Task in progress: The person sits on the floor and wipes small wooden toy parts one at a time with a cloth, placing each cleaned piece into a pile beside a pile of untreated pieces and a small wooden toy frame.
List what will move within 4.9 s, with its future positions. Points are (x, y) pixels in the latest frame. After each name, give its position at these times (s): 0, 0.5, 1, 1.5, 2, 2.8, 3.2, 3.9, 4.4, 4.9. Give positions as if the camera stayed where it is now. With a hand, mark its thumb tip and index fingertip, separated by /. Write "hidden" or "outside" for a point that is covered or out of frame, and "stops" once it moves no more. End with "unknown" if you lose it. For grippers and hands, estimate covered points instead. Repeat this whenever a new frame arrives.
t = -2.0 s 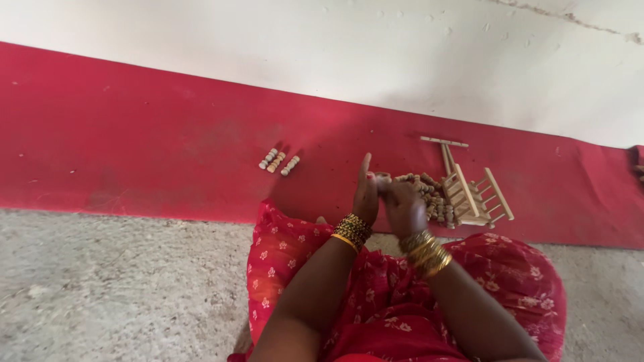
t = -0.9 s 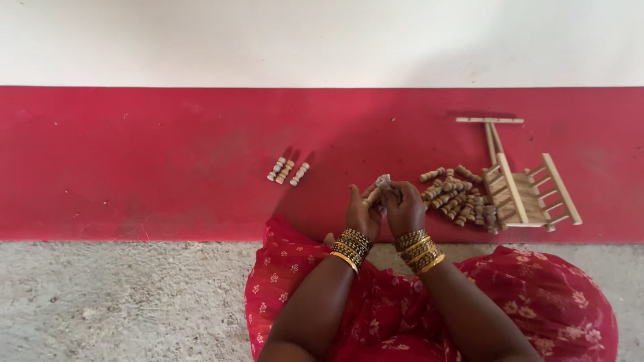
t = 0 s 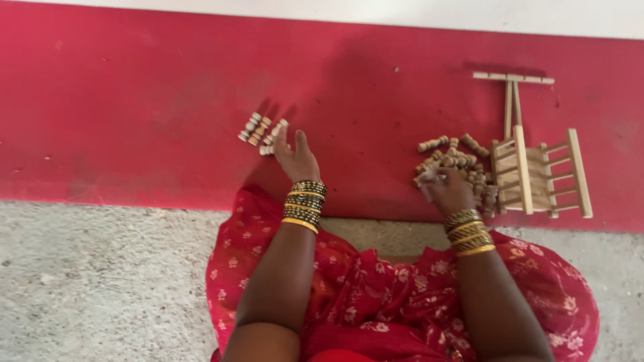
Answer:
small white cloth: (430, 178) (396, 187) (379, 190) (393, 175) (375, 176) (389, 170) (371, 180) (387, 171) (383, 172) (387, 175)
brown turned wooden spindle: hidden (409, 168) (364, 179) (371, 175) (379, 172) (379, 177) stops
left hand: (298, 130)/(284, 125) (370, 153)/(370, 151) (358, 151)/(371, 156) (381, 160)/(395, 169) (355, 151)/(382, 157) (355, 152)/(380, 157) (350, 152)/(377, 159) (349, 152)/(378, 161) (348, 154)/(378, 164) (378, 163)/(375, 180)
right hand: (430, 181)/(438, 168) (392, 190)/(397, 179) (378, 194)/(378, 179) (393, 174)/(392, 165) (380, 178)/(384, 175) (384, 173)/(387, 177) (377, 181)/(382, 180) (385, 177)/(385, 179) (380, 177)/(382, 179) (388, 168)/(389, 164)

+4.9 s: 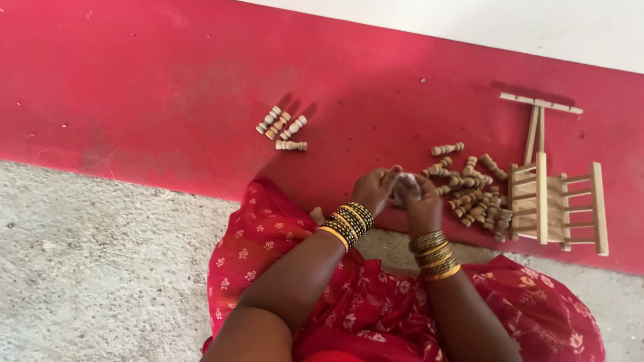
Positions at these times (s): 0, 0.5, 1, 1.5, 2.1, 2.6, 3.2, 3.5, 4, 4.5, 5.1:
small white cloth: (404, 187) (413, 175) (390, 187) (377, 229) (399, 298) outside outside (536, 313) (572, 229) (555, 204) (466, 231)
brown turned wooden spindle: (389, 186) (390, 183) (393, 176) (304, 156) (303, 148) stops
left hand: (397, 173)/(390, 190) (388, 169)/(400, 170) (379, 160)/(398, 172) (301, 159)/(269, 164) (390, 266)/(393, 245) outside/(400, 356) outside (492, 338)/(497, 291) (477, 212)/(461, 193) (475, 185)/(477, 171) (452, 244)/(446, 244)
right hand: (407, 180)/(408, 176) (414, 177)/(411, 176) (399, 189)/(398, 182) (370, 221)/(374, 213) (408, 295)/(400, 276) outside outside (534, 322)/(526, 299) (593, 221)/(564, 217) (559, 204)/(557, 192) (470, 247)/(467, 228)

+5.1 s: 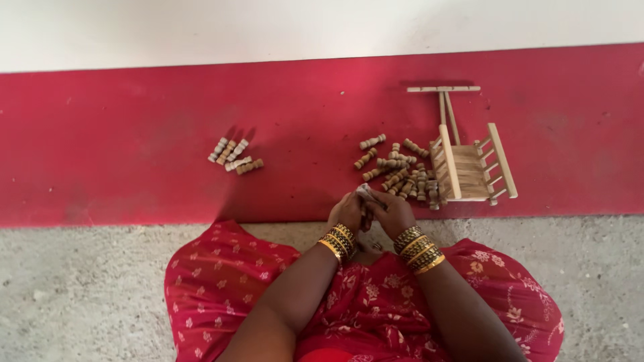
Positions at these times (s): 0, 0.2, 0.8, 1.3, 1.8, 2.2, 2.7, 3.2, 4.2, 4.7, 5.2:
small white cloth: (364, 191) (370, 188) (359, 204) (352, 216) (366, 200) (356, 208) (367, 192) (364, 196) (352, 205) (368, 199) (396, 172)
light turned wooden spindle: hidden (368, 199) (365, 202) (362, 205) (360, 214) (365, 200) (362, 204) (360, 208) (357, 195) (281, 180) (249, 151)
left hand: (370, 211)/(367, 212) (365, 212)/(366, 211) (344, 194)/(364, 196) (346, 193)/(369, 201) (349, 191)/(369, 205) (345, 187)/(368, 193) (357, 188)/(367, 187) (354, 187)/(366, 194) (351, 186)/(358, 183) (258, 175)/(263, 175) (333, 157)/(326, 149)
right hand: (369, 202)/(367, 189) (369, 197)/(370, 186) (365, 220)/(365, 207) (361, 223)/(358, 215) (369, 212)/(367, 208) (361, 211)/(358, 208) (370, 199)/(377, 191) (364, 201)/(369, 195) (355, 215)/(360, 207) (366, 201)/(373, 194) (393, 175)/(402, 170)

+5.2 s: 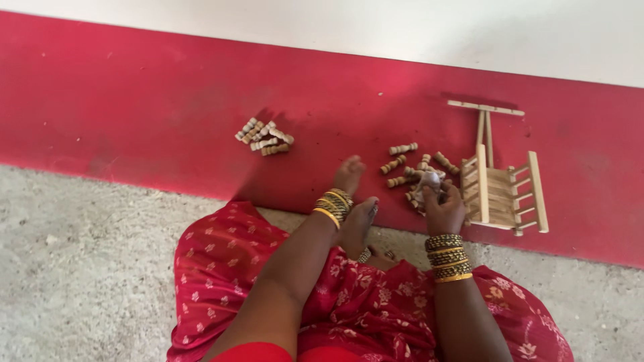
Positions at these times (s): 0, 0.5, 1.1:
light turned wooden spindle: (282, 136) (301, 121) (301, 121)
left hand: (367, 157)/(360, 148) (396, 171)/(398, 164) (392, 181)/(398, 165)

